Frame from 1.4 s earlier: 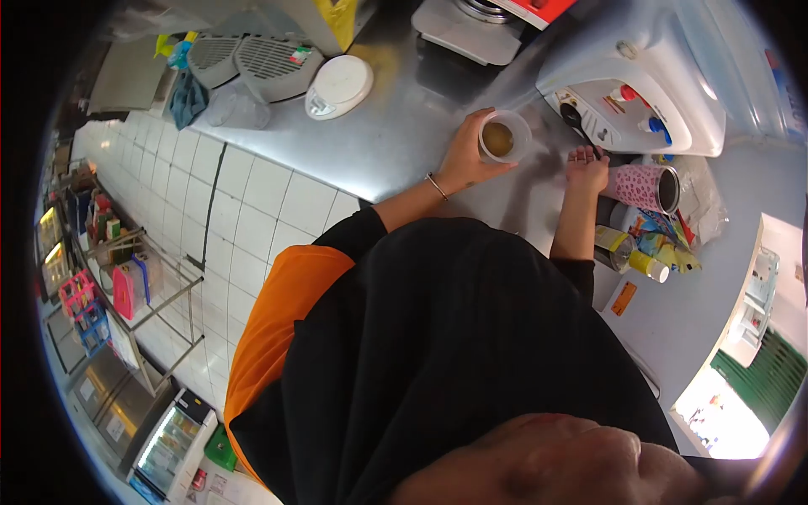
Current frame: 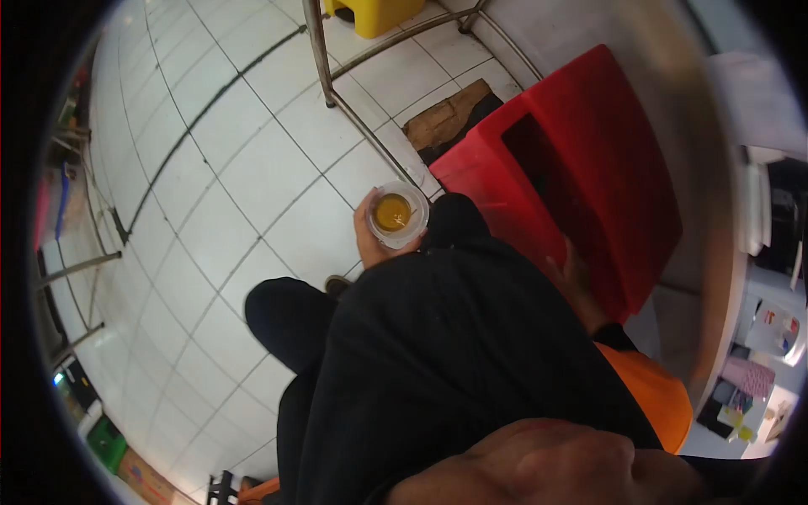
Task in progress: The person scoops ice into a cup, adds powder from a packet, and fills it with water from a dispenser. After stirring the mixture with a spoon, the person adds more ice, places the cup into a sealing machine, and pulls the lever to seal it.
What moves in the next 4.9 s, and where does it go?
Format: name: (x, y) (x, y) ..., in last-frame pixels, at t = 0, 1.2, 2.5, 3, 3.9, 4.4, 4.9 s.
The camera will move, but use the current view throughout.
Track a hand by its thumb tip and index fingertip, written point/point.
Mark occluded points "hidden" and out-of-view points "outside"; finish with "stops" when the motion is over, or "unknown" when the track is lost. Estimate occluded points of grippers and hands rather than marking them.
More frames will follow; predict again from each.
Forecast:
clear plastic cup: (396, 213) (349, 208) (367, 197) (371, 198) (425, 169) (571, 160) (561, 164)
teal ice scoop: hidden (552, 153) (510, 133) (489, 148) (544, 199) (578, 234) (574, 234)
left hand: (423, 225)/(371, 186) (366, 204)/(327, 199) (382, 196)/(344, 183) (386, 199)/(351, 184) (442, 178)/(412, 143) (580, 179)/(572, 127) (563, 177)/(563, 131)
right hand: (548, 252)/(565, 226) (554, 166)/(564, 161) (519, 152)/(518, 142) (504, 144)/(506, 144) (532, 192)/(529, 179) (581, 240)/(584, 223) (580, 243)/(575, 233)

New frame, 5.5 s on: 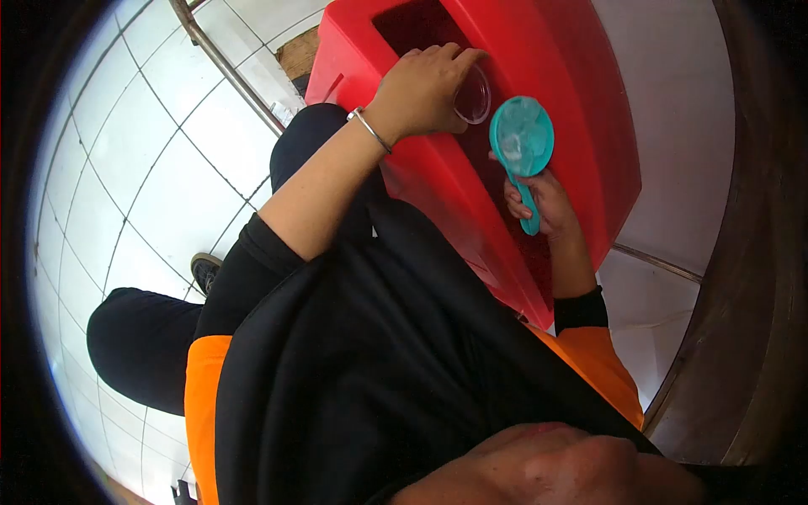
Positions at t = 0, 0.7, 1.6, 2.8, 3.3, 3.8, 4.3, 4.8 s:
clear plastic cup: (470, 93) (465, 78) (463, 48) (465, 60) (465, 76) (459, 46) stops
teal ice scoop: (521, 145) (502, 85) hidden (499, 169) (512, 80) (463, 129) (470, 143) (476, 155)
left hand: (458, 108)/(485, 49) (461, 102)/(471, 32) (473, 77)/outside (466, 80)/(468, 4) (460, 95)/(479, 17) (468, 78)/outside stops
right hand: (517, 169)/(504, 166) (502, 122)/(517, 95) (433, 62)/(439, 53) (509, 183)/(500, 191) (533, 122)/(531, 99) (473, 136)/(481, 125) (421, 61)/(426, 53) (471, 158)/(460, 141)

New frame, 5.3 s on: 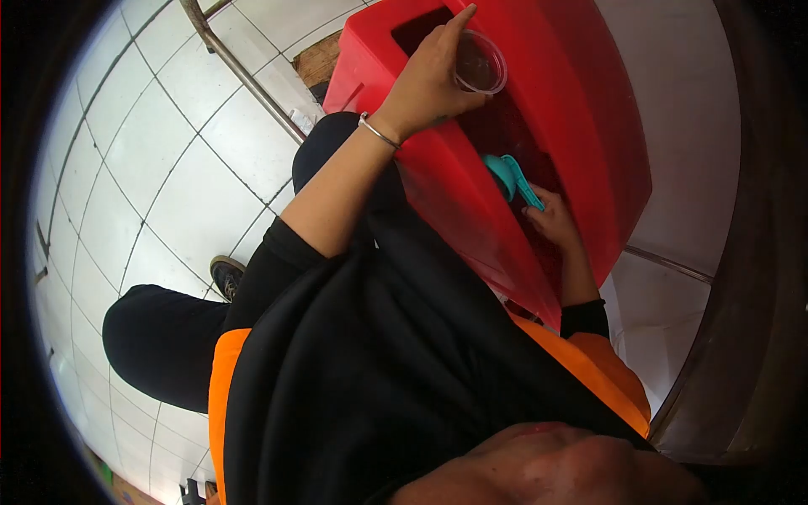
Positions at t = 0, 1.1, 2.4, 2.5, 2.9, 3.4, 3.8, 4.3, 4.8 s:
clear plastic cup: hidden (483, 81) (472, 57) (473, 57) (474, 59) (475, 58) (473, 64) (481, 80) (477, 66)
teal ice scoop: (509, 178) (532, 87) hidden hidden (497, 163) (503, 159) (520, 117) (552, 99) (521, 161)
right hand: (525, 206)/(518, 181) (538, 137)/(548, 111) (440, 82)/(436, 67) (456, 102)/(449, 87) (509, 182)/(504, 162) (526, 184)/(512, 182) (537, 159)/(525, 151) (558, 146)/(548, 146) (557, 179)/(555, 153)

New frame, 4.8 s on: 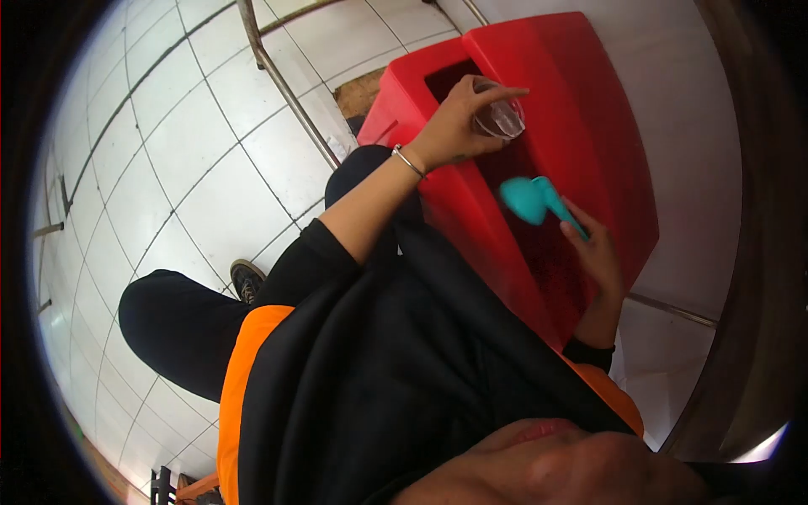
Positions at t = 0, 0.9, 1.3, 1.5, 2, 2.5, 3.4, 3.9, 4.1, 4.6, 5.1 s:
clear plastic cup: (497, 111) (196, 47) hidden hidden hidden hidden (805, 271) stops
red cooler lid: (583, 133) (566, 162) hidden hidden hidden hidden hidden hidden hidden hidden hidden
metal cup sealer tray: hidden (750, 217) (750, 217) (750, 217) (747, 214) (769, 276) hidden hidden hidden hidden hidden
left hand: (498, 137)/(523, 88) (217, 61)/outside unknown
right hand: (564, 216)/(564, 193) (483, 236)/(535, 186) (438, 249)/(458, 217) (397, 303)/(401, 238) (792, 285)/(783, 272) (779, 338)/(769, 325) unknown

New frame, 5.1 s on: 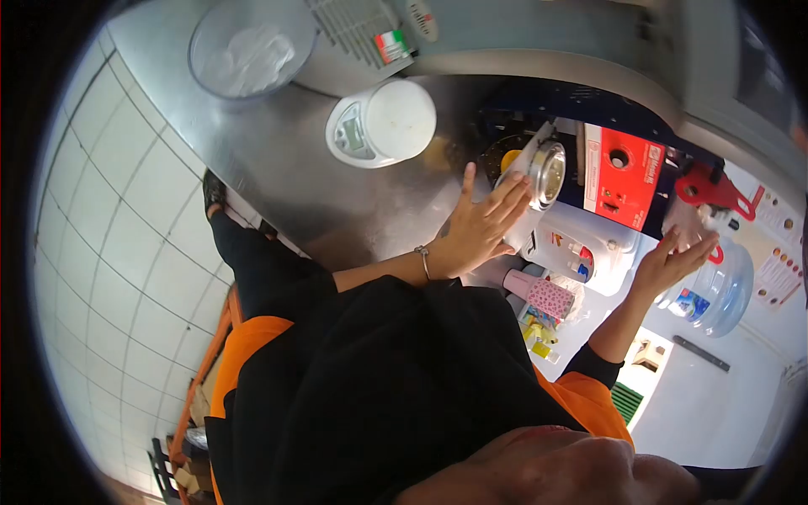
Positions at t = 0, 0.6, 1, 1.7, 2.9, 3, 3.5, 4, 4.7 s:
clear plastic cup: (545, 175) (545, 175) (545, 175) (545, 175) (545, 175) (545, 175) (545, 175) (545, 175) (587, 241)
metal cup sealer tray: (530, 186) (565, 166) (562, 160) (559, 152) (540, 144) (539, 145) (537, 159) (512, 187) (526, 198)
cup sealer lever with black grip: hidden (749, 254) (719, 258) (629, 301) (720, 266) (729, 254) hidden hidden hidden
left hand: (511, 249)/(530, 197) (572, 197)/(584, 117) (573, 190)/(578, 113) (564, 180)/(581, 116) (555, 136)/(538, 132) (555, 136)/(537, 132) (537, 158)/(522, 159) (495, 204)/(474, 197) (590, 282)/(650, 255)
right hand: (678, 221)/(716, 230) (748, 266)/(746, 256) (734, 276)/(729, 276) (624, 339)/(613, 316) (732, 273)/(730, 264) (744, 252)/(749, 253) (706, 241)/(728, 246) (524, 207)/(513, 191) (541, 233)/(532, 203)

